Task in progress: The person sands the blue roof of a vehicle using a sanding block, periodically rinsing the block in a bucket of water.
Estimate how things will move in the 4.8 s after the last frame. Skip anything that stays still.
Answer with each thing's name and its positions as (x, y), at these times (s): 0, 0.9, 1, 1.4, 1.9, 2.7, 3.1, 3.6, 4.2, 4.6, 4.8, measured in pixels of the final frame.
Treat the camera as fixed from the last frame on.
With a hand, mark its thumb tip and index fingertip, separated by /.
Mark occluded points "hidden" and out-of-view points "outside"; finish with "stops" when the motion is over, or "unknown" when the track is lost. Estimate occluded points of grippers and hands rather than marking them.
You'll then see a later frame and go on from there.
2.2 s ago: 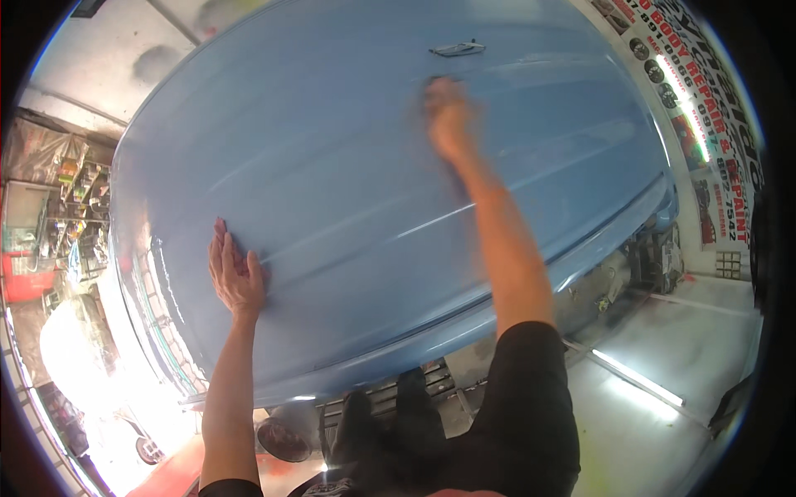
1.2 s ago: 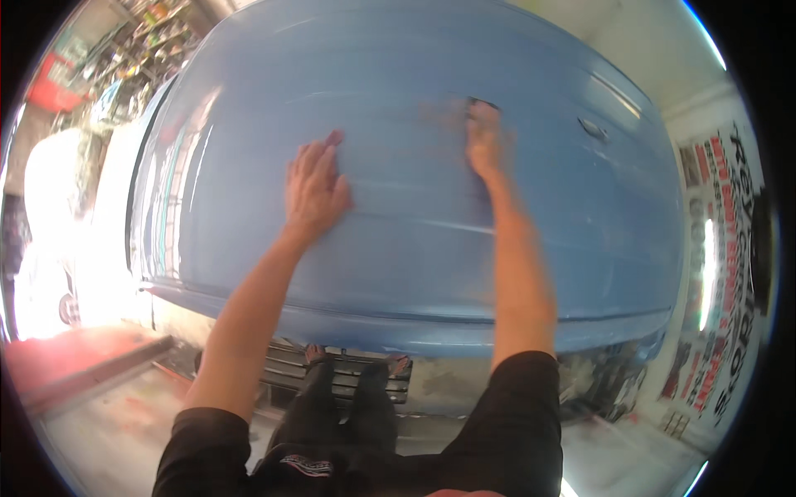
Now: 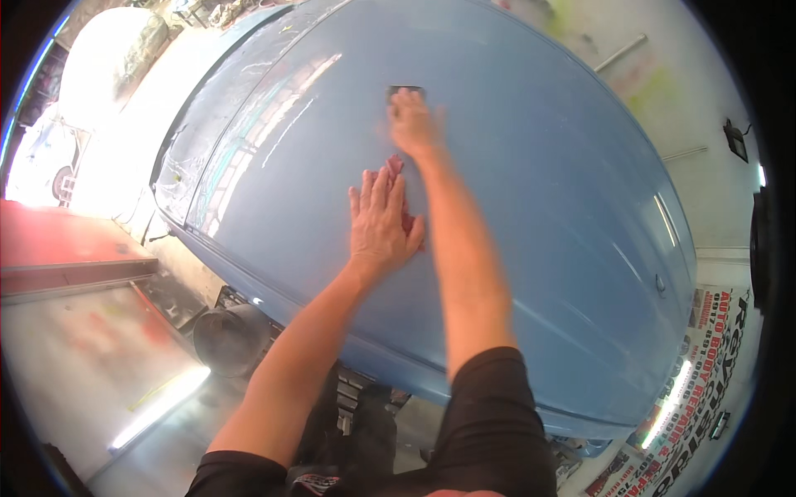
dark sanding block: (405, 99) (451, 136) (532, 175) (577, 224) (634, 297) (629, 283) (614, 267) (544, 204) (510, 174) (542, 194) (598, 242)
small red rag: (398, 189) (396, 192) (379, 184) (378, 180) (365, 176) (366, 177) (354, 176) (363, 174) (363, 184) (389, 184) (367, 178)
left hand: (416, 218)/(398, 176) (409, 218)/(398, 173) (395, 209)/(387, 167) (392, 203)/(382, 166) (378, 194)/(371, 160) (369, 190)/(369, 159) (365, 192)/(361, 160) (372, 194)/(365, 162) (377, 202)/(363, 169) (398, 206)/(388, 169) (377, 201)/(372, 165)
right hand: (395, 107)/(401, 95) (438, 150)/(446, 135) (524, 181)/(534, 172) (564, 226)/(576, 219) (631, 290)/(635, 286) (613, 264)/(620, 261) (607, 263)/(611, 258) (529, 211)/(538, 193) (504, 185)/(509, 166) (527, 203)/(544, 189) (587, 244)/(593, 231)

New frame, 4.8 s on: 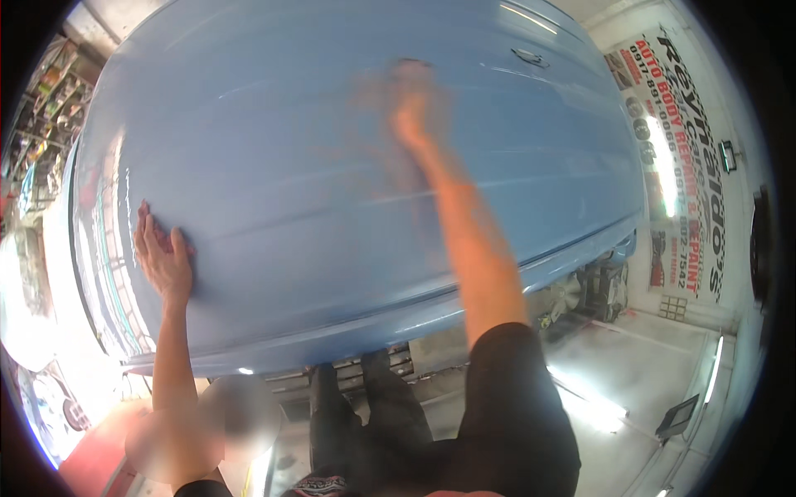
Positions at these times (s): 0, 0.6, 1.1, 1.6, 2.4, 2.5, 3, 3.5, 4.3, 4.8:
dark sanding block: (413, 73) (536, 97) (527, 110) (475, 99) (459, 118) (476, 121) (546, 129) (547, 132) (553, 136) (514, 124)
small red rag: (154, 227) (326, 150) (354, 131) (334, 129) (329, 130) (332, 130) (333, 129) (335, 132) (337, 129) (354, 131)
left hand: (175, 234)/(151, 215) (351, 170)/(332, 136) (375, 158)/(360, 119) (355, 156)/(341, 120) (344, 155)/(332, 121) (349, 154)/(337, 121) (348, 151)/(340, 119) (350, 157)/(341, 121) (352, 154)/(341, 121) (373, 159)/(362, 122)
right hand: (399, 86)/(400, 69) (522, 99)/(533, 93) (509, 108)/(525, 104) (463, 100)/(484, 90) (436, 112)/(472, 118) (463, 115)/(496, 126) (544, 120)/(553, 136) (544, 121)/(553, 137) (542, 123)/(553, 136) (502, 126)/(519, 119)

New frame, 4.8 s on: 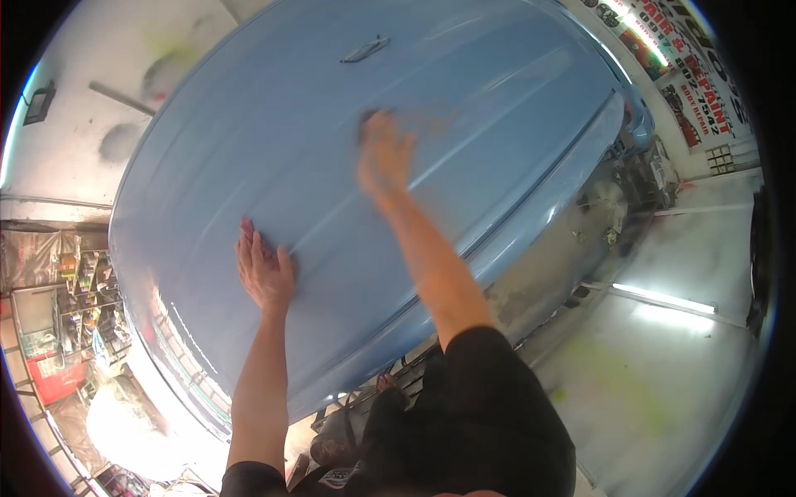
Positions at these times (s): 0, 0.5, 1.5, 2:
dark sanding block: (377, 125) (300, 181) (312, 122) (399, 71)
left hand: (283, 250)/(257, 232) (272, 257)/(246, 241) (272, 263)/(246, 245) (283, 257)/(257, 239)
right hand: (368, 137)/(379, 117) (300, 198)/(294, 179) (308, 142)/(302, 128) (385, 82)/(390, 69)

